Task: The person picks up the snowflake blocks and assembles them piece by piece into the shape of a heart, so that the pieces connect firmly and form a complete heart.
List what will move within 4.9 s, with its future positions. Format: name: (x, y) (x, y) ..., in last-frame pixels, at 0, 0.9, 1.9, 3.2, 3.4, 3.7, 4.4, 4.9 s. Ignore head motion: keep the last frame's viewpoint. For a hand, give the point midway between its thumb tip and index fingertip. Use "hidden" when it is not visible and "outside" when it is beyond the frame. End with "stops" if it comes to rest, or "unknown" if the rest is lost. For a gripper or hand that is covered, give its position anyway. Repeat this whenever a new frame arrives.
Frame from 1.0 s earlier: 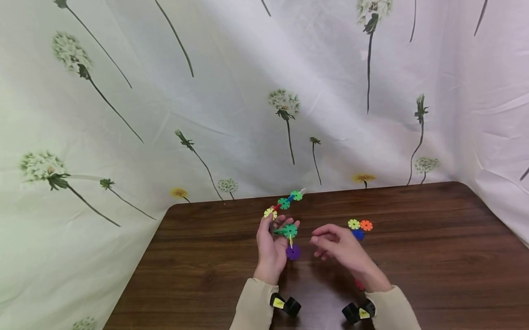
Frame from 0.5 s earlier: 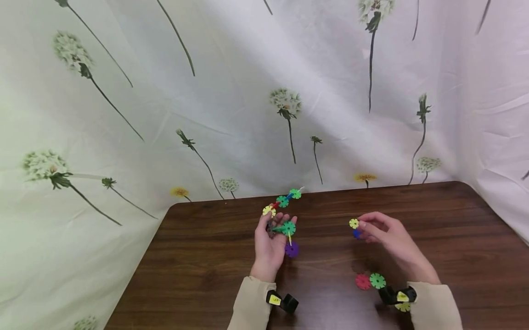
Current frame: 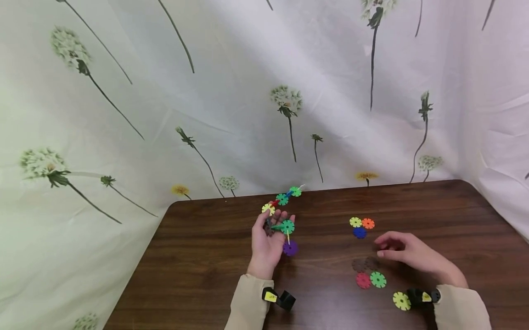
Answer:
brown snowflake block: (371, 263) (372, 262) (375, 260) (304, 244) (303, 243) (302, 244) (297, 246) (297, 247)
right hand: (366, 248) (360, 263) (366, 261) (295, 244) (295, 244) (293, 245) (285, 247) (284, 250)

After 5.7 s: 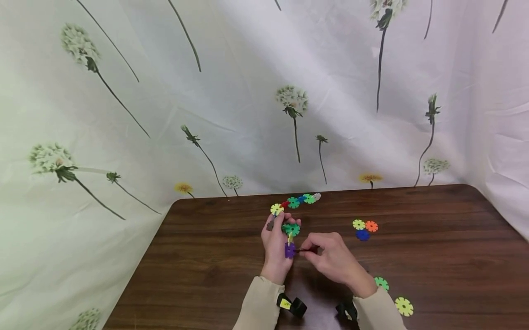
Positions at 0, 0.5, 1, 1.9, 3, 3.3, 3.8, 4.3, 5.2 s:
right hand: (290, 253) (288, 255) (286, 253) (288, 254) (340, 231) (368, 237) (382, 258) (370, 280) (373, 285)

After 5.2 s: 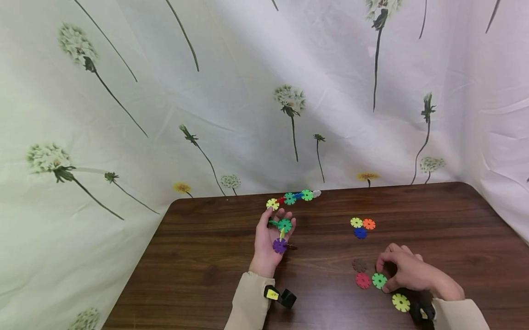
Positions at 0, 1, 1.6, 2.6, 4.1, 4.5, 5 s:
light green snowflake block: (379, 280) (349, 240) (311, 242) (301, 244) (297, 242) stops
right hand: (370, 282) (337, 239) (301, 239) (291, 243) stops

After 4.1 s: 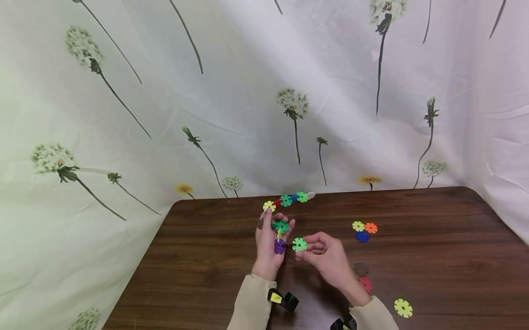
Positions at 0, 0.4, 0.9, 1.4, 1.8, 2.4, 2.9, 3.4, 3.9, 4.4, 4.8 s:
yellow snowflake block: (403, 308) (403, 308) (403, 308) (403, 308) (403, 308) (403, 308) (403, 308) (401, 307) (400, 305) (395, 294) (394, 288)
right hand: (289, 246) (288, 247) (291, 245) (320, 231) (354, 234) (382, 260) (389, 296) (389, 302) (387, 300) (385, 294) (382, 289)

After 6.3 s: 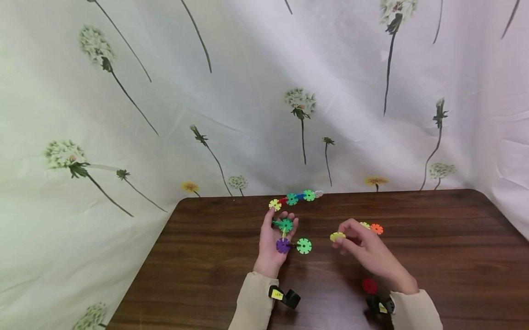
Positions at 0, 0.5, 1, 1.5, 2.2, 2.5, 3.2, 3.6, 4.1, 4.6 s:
yellow snowflake block: (337, 237) (326, 239) (322, 241) (319, 242) (319, 243) (319, 242) (317, 243) (317, 242) (317, 241) (313, 234)
right hand: (327, 239) (316, 241) (312, 242) (309, 242) (309, 242) (310, 242) (307, 243) (308, 242) (305, 241) (294, 236)

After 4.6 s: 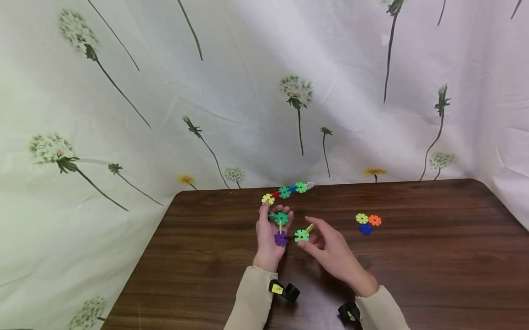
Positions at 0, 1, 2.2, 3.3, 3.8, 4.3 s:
multicolored snowflake block chain: (281, 218) (282, 219) (291, 224) (291, 246) stops
brown snowflake block: (291, 237) (293, 239) (301, 243) (296, 266) stops
light green snowflake block: (302, 237) (303, 238) (311, 241) (305, 267) stops
yellow snowflake block: (310, 228) (310, 230) (321, 236) (318, 251) (316, 260) (313, 261)
left hand: (261, 201) (260, 202) (269, 209) (274, 263) (296, 277) (298, 275)
right hand: (290, 230) (290, 233) (299, 236) (304, 253) (305, 260) (302, 263)

